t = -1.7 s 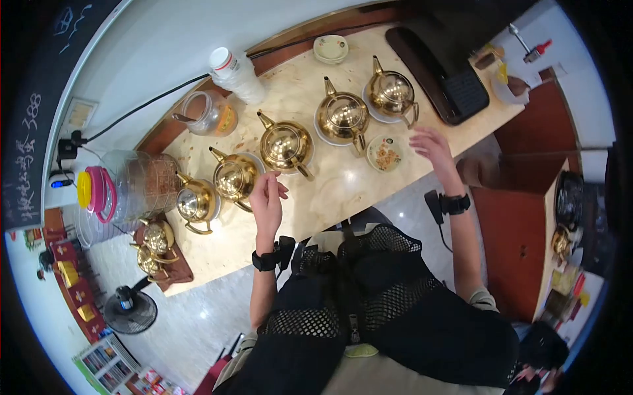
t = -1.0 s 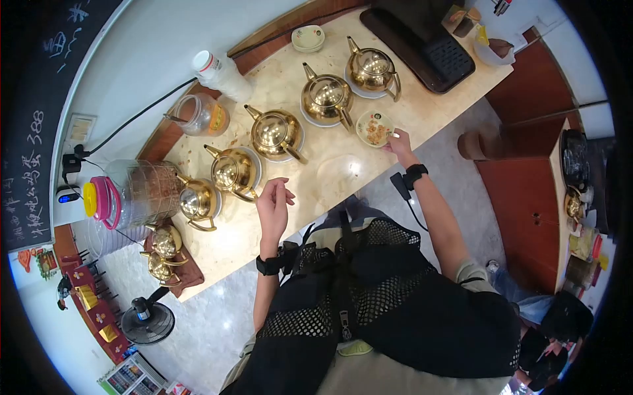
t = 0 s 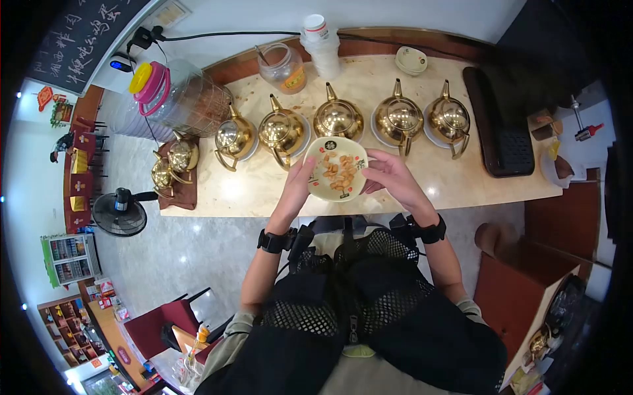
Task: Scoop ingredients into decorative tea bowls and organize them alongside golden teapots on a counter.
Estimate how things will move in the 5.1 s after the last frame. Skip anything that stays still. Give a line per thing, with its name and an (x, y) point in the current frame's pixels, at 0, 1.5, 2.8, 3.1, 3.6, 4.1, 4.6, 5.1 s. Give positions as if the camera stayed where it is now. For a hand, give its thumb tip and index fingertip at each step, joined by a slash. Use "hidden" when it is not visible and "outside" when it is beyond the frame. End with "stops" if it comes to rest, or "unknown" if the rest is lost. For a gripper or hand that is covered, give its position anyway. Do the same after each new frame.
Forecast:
cream decorative tea bowl: (336, 169) (271, 45) (327, 154) (396, 113) (411, 56) stops
left hand: (311, 157)/(323, 152) (261, 45)/(258, 39) (305, 144)/(319, 142) (290, 139)/(304, 142) (246, 146)/(261, 150) (273, 138)/(289, 145) (216, 151)/(223, 151) (219, 147)/(228, 155)
right hand: (367, 171)/(358, 154) (347, 171)/(347, 164) (338, 177)/(349, 160) (406, 138)/(410, 126) (419, 66)/(418, 62) (419, 66)/(419, 65) (419, 44)/(416, 41) (264, 149)/(265, 144)

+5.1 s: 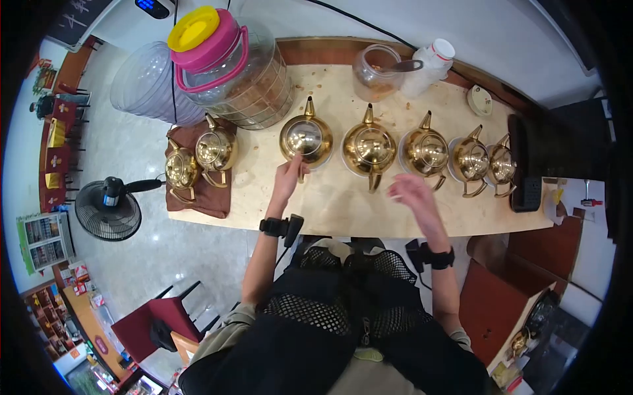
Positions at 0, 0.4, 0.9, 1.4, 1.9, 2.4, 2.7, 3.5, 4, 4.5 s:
golden teapot with silvery lid: (306, 139) (288, 161) (250, 202) (267, 184) (299, 150) (305, 144) stops
white saucer: (309, 146) (309, 146) (306, 145) (323, 185) (410, 208) (464, 123) (457, 97) (449, 96) (446, 96) (453, 101)
left hand: (297, 156)/(304, 166) (271, 177)/(280, 188) (243, 225)/(252, 230) (258, 202)/(266, 209) (301, 169)/(309, 175) (290, 176)/(294, 171) (297, 204)/(300, 201) (325, 201)/(328, 199) (326, 213)/(328, 210) (343, 185)/(337, 174)
right hand: (403, 189)/(398, 181) (327, 192)/(324, 189) (317, 161)/(316, 157) (346, 200)/(343, 190) (420, 234)/(421, 223) (463, 147)/(461, 137) (458, 110)/(455, 102) (447, 108)/(443, 103) (444, 108)/(441, 104) (485, 141)/(478, 137)

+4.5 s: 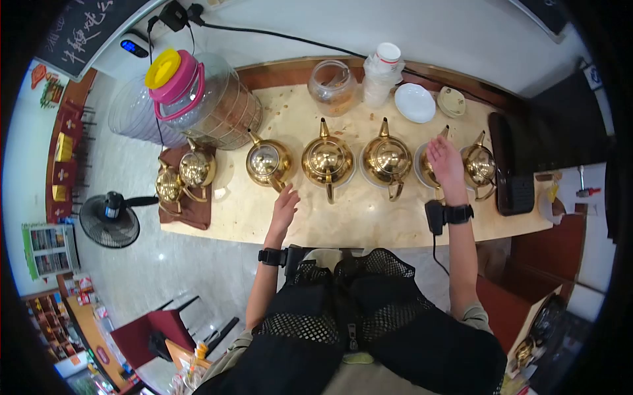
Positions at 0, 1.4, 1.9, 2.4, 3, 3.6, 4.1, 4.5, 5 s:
golden teapot: (327, 160) (313, 176) (268, 213) (268, 218) (310, 197) (308, 185) stops
white saucer: (330, 165) (330, 165) (329, 163) (337, 188) (407, 217) (439, 188) (424, 106) (419, 103) (418, 101)
left hand: (295, 195)/(293, 186) (304, 203)/(311, 206) (269, 247)/(275, 248) (266, 249)/(273, 251) (296, 217)/(299, 223) (278, 183)/(278, 181) (286, 231)/(287, 229) (305, 225)/(307, 224) (302, 217)/(304, 216)
right hand: (444, 139)/(437, 136) (371, 208)/(365, 207) (338, 177)/(335, 177) (356, 202)/(352, 194) (416, 242)/(415, 233) (442, 223)/(440, 215) (423, 120)/(418, 117) (423, 117)/(418, 114) (420, 115)/(415, 111)

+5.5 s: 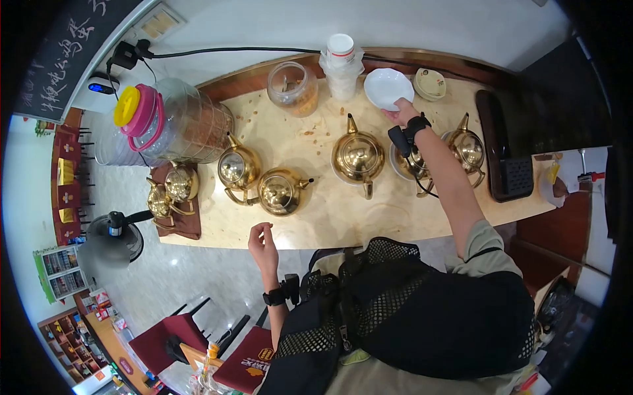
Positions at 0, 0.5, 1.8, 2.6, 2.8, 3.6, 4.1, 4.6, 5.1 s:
golden teapot: (358, 157) (358, 157) (345, 183) (343, 177) (354, 158) (335, 145) (324, 142) stops
white saucer: (356, 163) (356, 163) (356, 163) (397, 213) (423, 230) (436, 252) (434, 214) (386, 103) (386, 89)
left hand: (266, 226)/(270, 226) (313, 207)/(315, 204) (331, 227)/(336, 230) (337, 221)/(344, 221) (354, 192)/(361, 193) (350, 163)/(353, 165) (335, 162)/(334, 158) (272, 217)/(277, 213) (261, 245)/(265, 241)
right hand: (394, 102)/(392, 99) (425, 136)/(415, 129) (381, 195)/(378, 195) (413, 225)/(414, 211) (433, 247)/(436, 233) (439, 272)/(444, 261) (442, 238)/(446, 223) (392, 126)/(389, 113) (381, 100)/(377, 94)

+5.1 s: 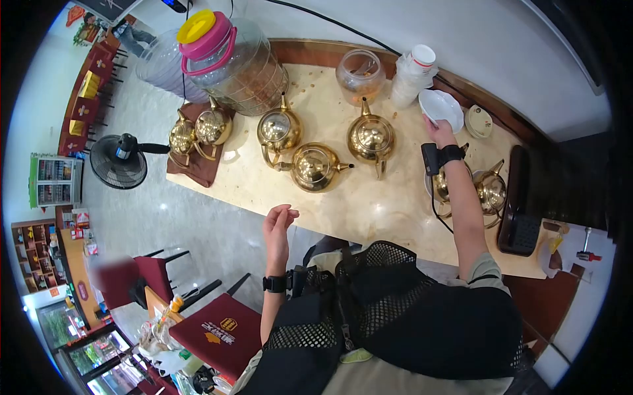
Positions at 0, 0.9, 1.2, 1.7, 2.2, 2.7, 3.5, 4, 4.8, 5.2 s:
golden teapot: (444, 189) (444, 189) (444, 189) (444, 189) (444, 189) (444, 189) (412, 211) (392, 210) (393, 204) (394, 204)
white saucer: (437, 191) (437, 191) (437, 191) (437, 191) (437, 191) (437, 191) (447, 180) (454, 166) (447, 112) (443, 109)
left hand: (285, 210)/(289, 207) (286, 210)/(292, 207) (293, 205)/(299, 203) (321, 186)/(328, 187) (383, 194)/(387, 196) (453, 210)/(450, 209) (407, 236)/(406, 242) (384, 232)/(386, 238) (389, 222)/(390, 231) (389, 222)/(390, 231)
right hand: (434, 119)/(431, 112) (437, 124)/(433, 122) (427, 132)/(424, 131) (398, 205)/(402, 199) (434, 233)/(434, 231) (466, 243)/(461, 244) (451, 201)/(450, 197) (460, 187)/(463, 178) (454, 128)/(452, 123) (450, 131)/(448, 131)

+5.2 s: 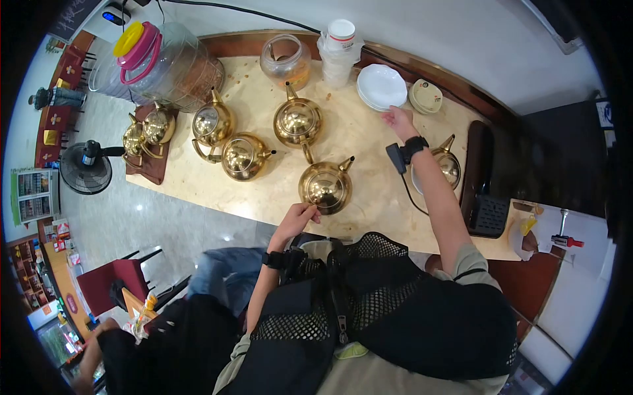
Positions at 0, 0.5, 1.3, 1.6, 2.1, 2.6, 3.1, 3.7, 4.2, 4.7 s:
golden teapot: (325, 188) (340, 174) (350, 152) stops
golden teapot: (442, 169) (442, 169) (442, 169) (442, 169) (442, 179) (409, 191) (430, 191) (455, 194) (449, 195) (449, 195)
white saucer: (428, 175) (428, 175) (428, 175) (428, 175) (428, 175) (441, 182) (479, 245) (479, 248) (472, 189) (401, 99)
left hand: (315, 207)/(319, 216) (331, 192)/(333, 202) (389, 193)/(384, 184) (447, 196)/(440, 198) (441, 201)/(442, 205) (402, 217)/(403, 222) (422, 207)/(421, 213) (448, 207)/(444, 215) (389, 215)/(389, 214) (307, 204)/(313, 203)
right hand: (390, 108)/(389, 108) (431, 204)/(428, 200) (446, 229)/(445, 226) (446, 214)/(444, 212) (443, 195)/(442, 191) (448, 198)/(451, 187) (478, 261)/(483, 251) (477, 266)/(481, 254) (475, 211)/(479, 197) (410, 120)/(411, 109)

